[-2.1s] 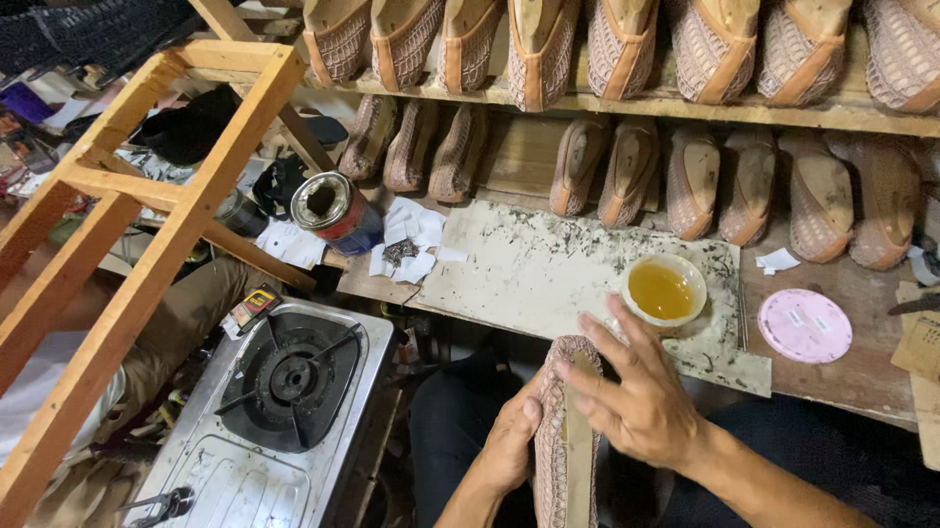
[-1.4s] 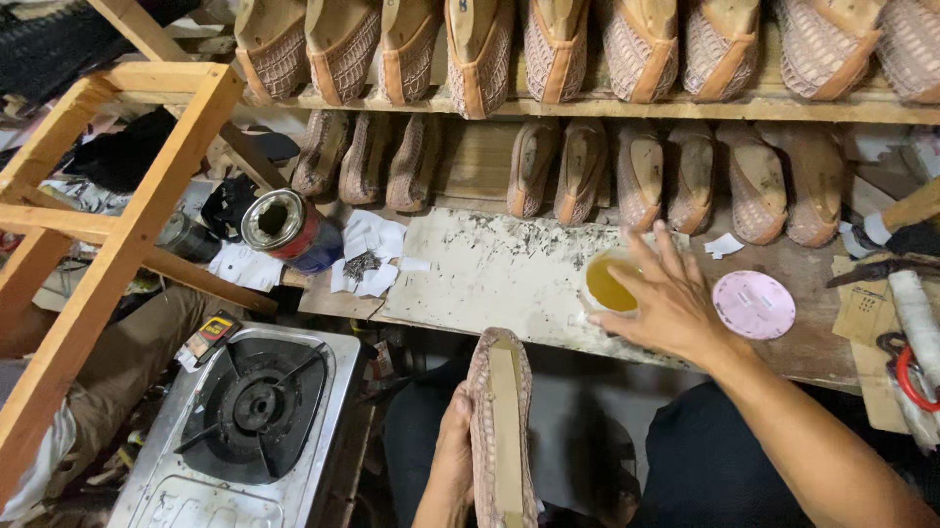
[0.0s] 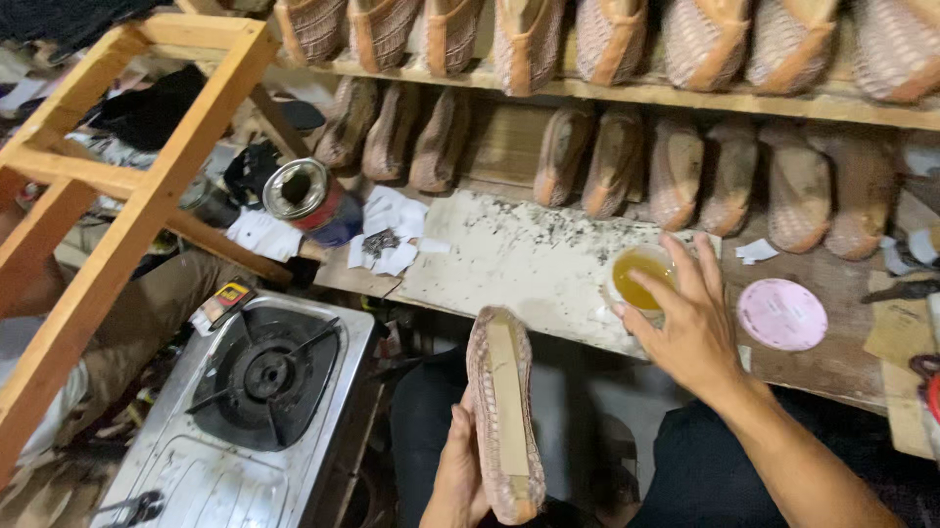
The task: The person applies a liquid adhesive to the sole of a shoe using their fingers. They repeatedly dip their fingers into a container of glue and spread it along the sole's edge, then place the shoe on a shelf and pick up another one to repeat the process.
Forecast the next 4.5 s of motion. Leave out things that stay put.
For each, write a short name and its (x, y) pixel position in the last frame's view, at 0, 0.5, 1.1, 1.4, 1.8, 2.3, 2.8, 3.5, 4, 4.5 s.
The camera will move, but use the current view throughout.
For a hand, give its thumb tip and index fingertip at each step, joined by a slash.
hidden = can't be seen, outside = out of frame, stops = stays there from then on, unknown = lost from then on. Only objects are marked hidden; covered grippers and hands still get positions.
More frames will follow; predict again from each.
pink woven shoe on a wooden last: (504, 414) (497, 419) (531, 423) (534, 426) (522, 423) (515, 427) (539, 404) (533, 404) (521, 400) (529, 391)
left hand: (457, 410)/(494, 371) (460, 420)/(483, 378) (492, 419)/(522, 374) (500, 421)/(526, 377) (477, 422)/(518, 373) (481, 422)/(503, 380) (504, 404)/(525, 355) (498, 397)/(524, 355) (483, 388)/(515, 355) (491, 378)/(527, 344)
right hand: (619, 311)/(632, 273) (622, 329)/(634, 330) (547, 466)/(519, 428) (553, 456)/(528, 424) (548, 466)/(537, 437) (632, 335)/(649, 299) (537, 518)/(514, 457) (543, 509)/(519, 475) (618, 318)/(631, 287) (599, 403)/(583, 404)

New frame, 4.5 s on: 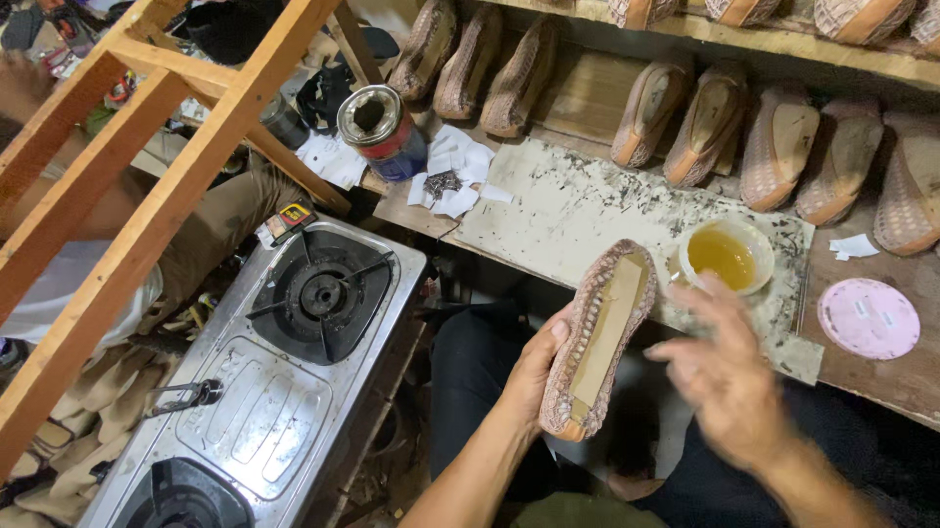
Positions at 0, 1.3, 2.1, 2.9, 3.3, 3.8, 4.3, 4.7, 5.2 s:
pink woven shoe on a wooden last: (598, 340) (598, 341) (596, 349) (563, 370) (542, 378) (555, 380) (583, 387) (609, 397) (611, 403)
left hand: (563, 320)/(599, 295) (555, 316)/(599, 316) (556, 322)/(605, 317) (524, 350)/(573, 318) (503, 374)/(528, 316) (526, 342)/(545, 318) (564, 395)/(546, 312) (614, 441)/(595, 333) (612, 448)/(601, 336)
right hand: (677, 362)/(655, 361) (633, 421)/(629, 377) (597, 465)/(586, 429) (729, 321)/(729, 301) (741, 285)/(756, 257) (692, 296)/(728, 223) (699, 296)/(718, 294) (613, 411)/(616, 330) (635, 390)/(618, 355)

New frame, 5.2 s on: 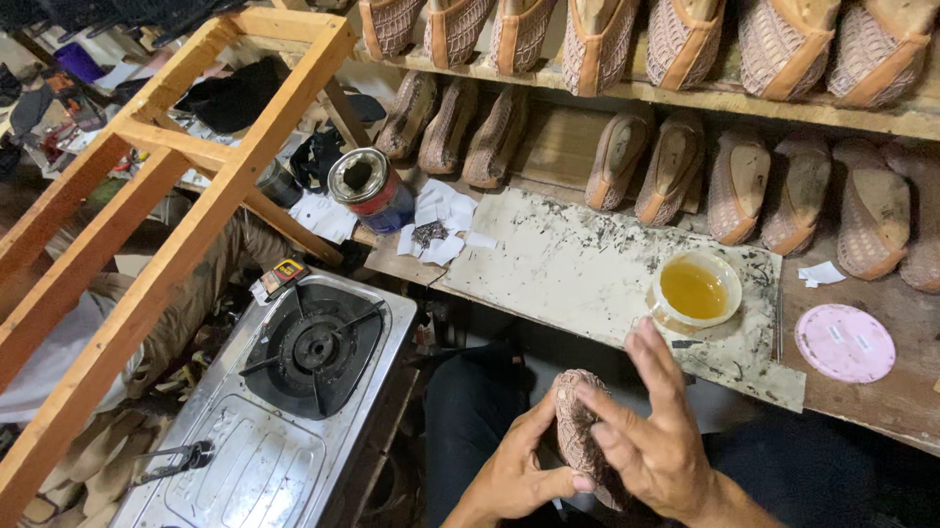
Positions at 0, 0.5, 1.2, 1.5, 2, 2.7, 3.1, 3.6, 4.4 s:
pink woven shoe on a wooden last: (587, 443) (579, 441) (537, 411) (541, 393) (559, 382) (552, 391) (557, 390) (562, 376) (556, 374)
left hand: (590, 488)/(576, 377) (559, 447)/(557, 360) (487, 382)/(534, 351) (500, 379)/(525, 335) (526, 368)/(542, 334) (519, 377)/(533, 338) (523, 381)/(535, 336) (528, 373)/(540, 332) (529, 383)/(539, 336)
right hand: (604, 428)/(585, 396) (587, 409)/(571, 376) (659, 336)/(684, 292) (686, 319)/(699, 320) (549, 484)/(529, 440) (587, 441)/(568, 416) (670, 343)/(695, 298) (586, 470)/(570, 417) (554, 480)/(537, 455)

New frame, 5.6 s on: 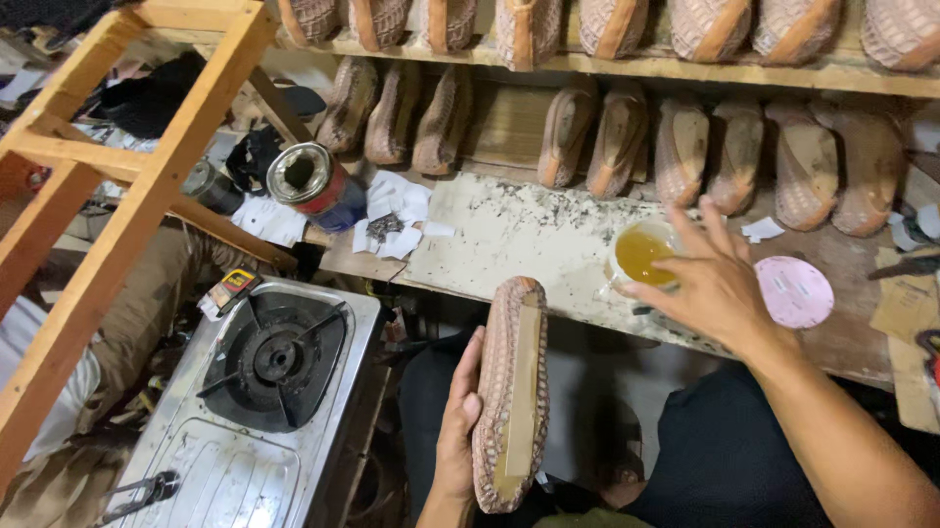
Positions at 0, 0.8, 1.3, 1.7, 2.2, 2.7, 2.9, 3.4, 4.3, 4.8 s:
pink woven shoe on a wooden last: (511, 393) (549, 386) (524, 373) (522, 381) (504, 404) (517, 399) (538, 399) (536, 405) (521, 411) (539, 406)
left hand: (470, 386)/(481, 333) (507, 383)/(526, 328) (490, 377)/(497, 325) (492, 394)/(495, 333) (465, 393)/(487, 341) (479, 389)/(503, 337) (502, 393)/(524, 339) (502, 404)/(526, 350) (483, 404)/(512, 351) (506, 413)/(525, 356)
right hand: (635, 296)/(659, 270) (564, 425)/(544, 369) (534, 441)/(514, 409) (536, 428)/(517, 404) (614, 299)/(639, 267) (601, 353)/(597, 333) (565, 380)/(552, 325) (560, 394)/(545, 374) (639, 303)/(637, 313) (568, 360)/(566, 310)

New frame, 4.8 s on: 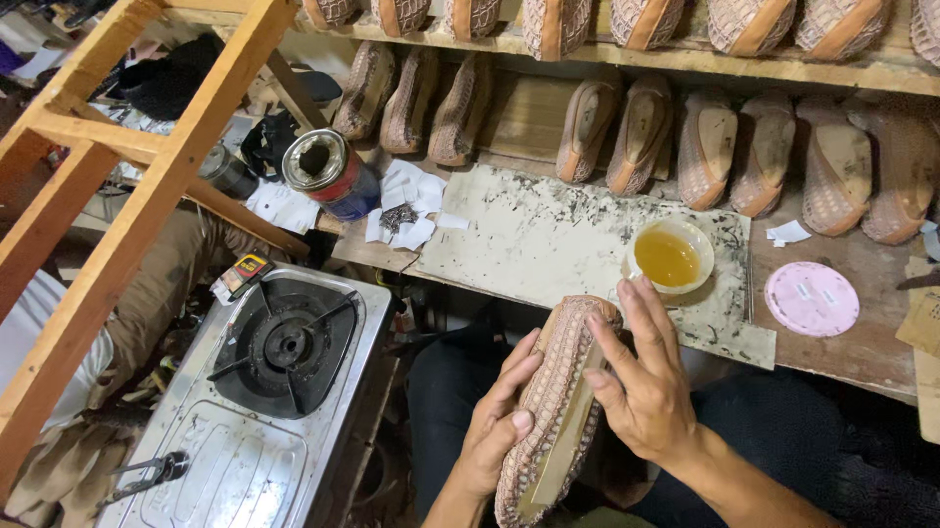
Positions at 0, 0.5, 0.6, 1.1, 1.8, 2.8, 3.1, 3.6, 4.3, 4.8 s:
pink woven shoe on a wooden last: (557, 411) (549, 410) (547, 408) (541, 394) (536, 414) (526, 412) (510, 421) (523, 419) (526, 377) (519, 374)
left hand: (523, 417)/(543, 358) (518, 414)/(534, 355) (523, 419)/(535, 358) (536, 426)/(529, 365) (500, 413)/(522, 360) (492, 396)/(516, 350) (462, 405)/(505, 363) (476, 403)/(524, 358) (485, 366)/(506, 327) (480, 366)/(491, 329)
right hand: (590, 366)/(590, 314) (582, 381)/(573, 341) (588, 367)/(579, 331) (614, 356)/(590, 326) (592, 351)/(589, 311) (552, 404)/(539, 372) (625, 298)/(641, 263) (653, 332)/(634, 334) (520, 467)/(501, 429) (525, 495)/(506, 455)

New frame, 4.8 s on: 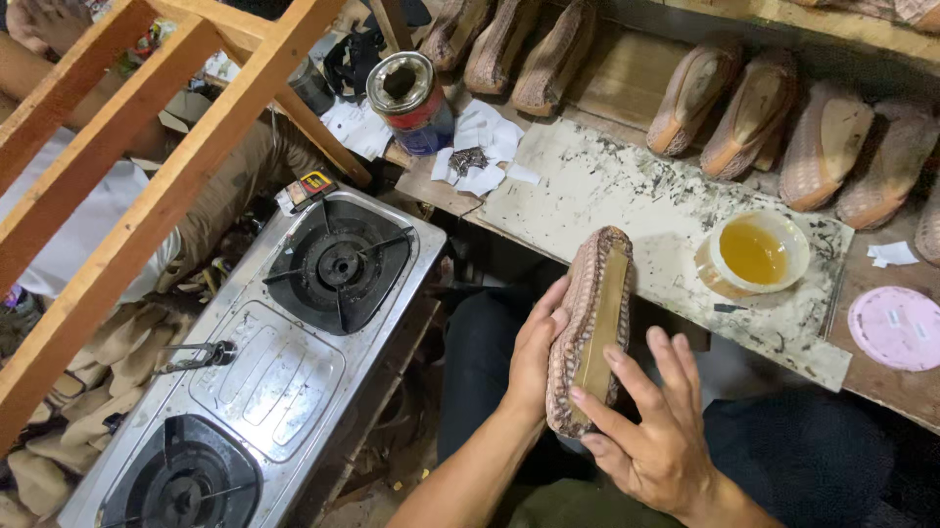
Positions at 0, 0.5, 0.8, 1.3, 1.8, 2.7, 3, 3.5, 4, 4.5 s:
pink woven shoe on a wooden last: (590, 331) (589, 333) (619, 365) (595, 279) (634, 81) (633, 70) stops
pink woven shoe on a wooden last: (690, 98) (690, 98) (690, 98) (690, 98) (690, 98) (690, 98) (695, 99) (646, 255) (572, 364) (596, 376)
left hand: (560, 313)/(571, 280) (556, 333)/(547, 259) (496, 302)/(566, 320) (538, 293)/(563, 291) (622, 75)/(647, 73) (721, 60)/(684, 42) (784, 51)/(754, 45) (704, 270)/(710, 216) (614, 349)/(635, 319) (624, 349)/(633, 300)
right hand: (595, 443)/(580, 401) (653, 436)/(664, 351) (730, 420)/(773, 336) (715, 384)/(748, 333) (681, 369)/(683, 327) (659, 338)/(655, 299) (675, 367)/(671, 328) (673, 379)/(666, 355) (799, 276)/(832, 247) (758, 275)/(796, 217)

